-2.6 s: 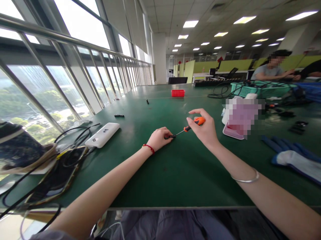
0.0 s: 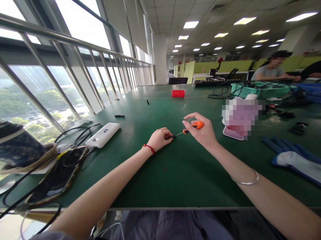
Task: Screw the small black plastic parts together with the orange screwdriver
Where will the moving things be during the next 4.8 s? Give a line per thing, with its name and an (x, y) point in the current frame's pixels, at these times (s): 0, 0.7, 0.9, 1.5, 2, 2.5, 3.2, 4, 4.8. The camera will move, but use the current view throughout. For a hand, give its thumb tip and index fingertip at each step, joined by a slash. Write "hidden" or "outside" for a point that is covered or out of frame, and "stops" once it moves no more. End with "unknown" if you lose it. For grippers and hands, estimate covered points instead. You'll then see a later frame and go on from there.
orange and black screwdriver: (190, 129) (190, 129) (187, 125) (190, 128) (183, 127) (180, 132) (180, 134) (180, 132) (186, 128)
small black plastic part: (171, 137) (170, 137) (170, 137) (170, 137) (170, 132) (171, 134) (173, 137) (173, 136) (149, 123)
left hand: (172, 139)/(172, 139) (172, 140)/(172, 139) (172, 139)/(172, 138) (172, 139)/(173, 139) (172, 134)/(173, 132) (175, 137)/(174, 137) (173, 139)/(174, 139) (172, 138)/(173, 137) (150, 126)/(149, 126)
right hand: (184, 124)/(185, 121) (184, 124)/(186, 118) (185, 126)/(186, 113) (184, 123)/(184, 124) (179, 131)/(179, 129) (179, 137)/(177, 135) (178, 138)/(176, 136) (177, 137)/(176, 135) (183, 132)/(182, 133)

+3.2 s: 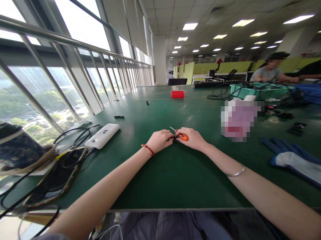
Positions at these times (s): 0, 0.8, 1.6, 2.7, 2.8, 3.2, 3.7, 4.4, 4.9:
orange and black screwdriver: (180, 135) (179, 133) (185, 129) (183, 132) (182, 132) (181, 133) (188, 125) (192, 125) (192, 125)
small black plastic part: (173, 137) (172, 136) (148, 124) (126, 131) (126, 130) (128, 130) (137, 129) (175, 140) (174, 139)
left hand: (172, 139)/(174, 139) (171, 139)/(173, 138) (149, 127)/(149, 127) (128, 129)/(124, 130) (128, 129)/(124, 130) (130, 128)/(126, 131) (136, 129)/(136, 130) (176, 140)/(174, 141) (174, 141)/(175, 139)
right hand: (178, 139)/(176, 137) (177, 138)/(176, 136) (182, 133)/(181, 134) (181, 137)/(179, 136) (181, 137)/(179, 136) (180, 138)/(178, 137) (184, 124)/(185, 124) (190, 119)/(194, 123) (190, 119)/(195, 124)

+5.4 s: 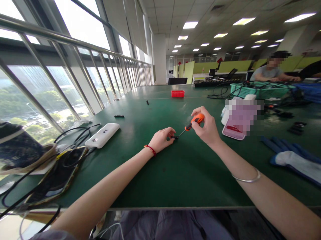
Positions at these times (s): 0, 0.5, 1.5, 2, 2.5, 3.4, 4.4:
right hand: (191, 122)/(192, 118) (190, 120)/(191, 117) (188, 122)/(188, 118) (187, 123)/(190, 114) (186, 121)/(187, 119) (187, 122)/(187, 120) (186, 123)/(187, 124)

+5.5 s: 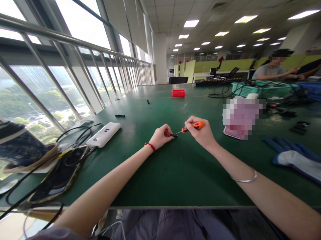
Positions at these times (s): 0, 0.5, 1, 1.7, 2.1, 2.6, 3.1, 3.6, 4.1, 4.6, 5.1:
orange and black screwdriver: (189, 128) (189, 128) (190, 129) (187, 131) (187, 129) (187, 131) (186, 129) (185, 126) (187, 132) (182, 130) (181, 133)
right hand: (186, 123)/(188, 131) (185, 123)/(188, 130) (186, 123)/(186, 122) (183, 127)/(184, 120) (182, 129)/(184, 120) (180, 130)/(181, 125) (181, 130)/(181, 119) (181, 130)/(184, 115) (180, 128)/(179, 129) (178, 135)/(177, 132) (179, 137)/(177, 135)

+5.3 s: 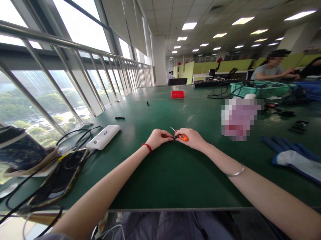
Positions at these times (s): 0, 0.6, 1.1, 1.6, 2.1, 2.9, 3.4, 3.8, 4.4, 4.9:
orange and black screwdriver: (180, 135) (180, 135) (180, 135) (179, 135) (180, 135) (181, 130) (182, 131) (182, 131) (183, 129) (185, 130)
small black plastic part: (172, 137) (173, 138) (172, 137) (173, 138) (172, 138) (173, 139) (173, 139) (173, 139) (172, 138) (141, 125)
left hand: (174, 140)/(173, 139) (172, 138)/(174, 139) (171, 138)/(173, 139) (172, 138)/(173, 139) (170, 139)/(172, 139) (175, 137)/(178, 130) (174, 134)/(174, 132) (173, 134)/(173, 133) (172, 138)/(172, 137) (142, 128)/(141, 128)
right hand: (177, 140)/(175, 138) (177, 140)/(175, 138) (177, 139)/(176, 138) (176, 140)/(175, 138) (176, 140)/(176, 139) (177, 135)/(176, 134) (177, 135)/(176, 135) (178, 135)/(177, 134) (179, 133)/(177, 133) (180, 133)/(180, 134)

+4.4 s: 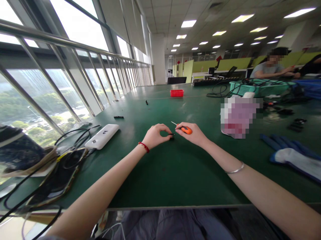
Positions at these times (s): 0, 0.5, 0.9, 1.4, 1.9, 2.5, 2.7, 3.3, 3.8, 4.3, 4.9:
orange and black screwdriver: (182, 128) (184, 129) (183, 130) (183, 130) (183, 130) (182, 131) (182, 131) (192, 117) (192, 125) stops
small black plastic part: (171, 137) (139, 125) (122, 131) (121, 130) (122, 130) (121, 131) (123, 132) (170, 136) stops
left hand: (171, 137)/(171, 136) (141, 127)/(140, 127) (125, 129)/(122, 129) (123, 130)/(118, 129) (123, 130)/(116, 130) (121, 129)/(118, 129) (123, 130)/(121, 130) (170, 137)/(172, 137) stops
right hand: (177, 132)/(176, 132) (179, 132)/(179, 133) (179, 133)/(178, 134) (179, 134)/(178, 134) (179, 134)/(178, 134) (178, 135)/(178, 135) (178, 135)/(178, 135) (192, 114)/(195, 118) (191, 119)/(195, 125) stops

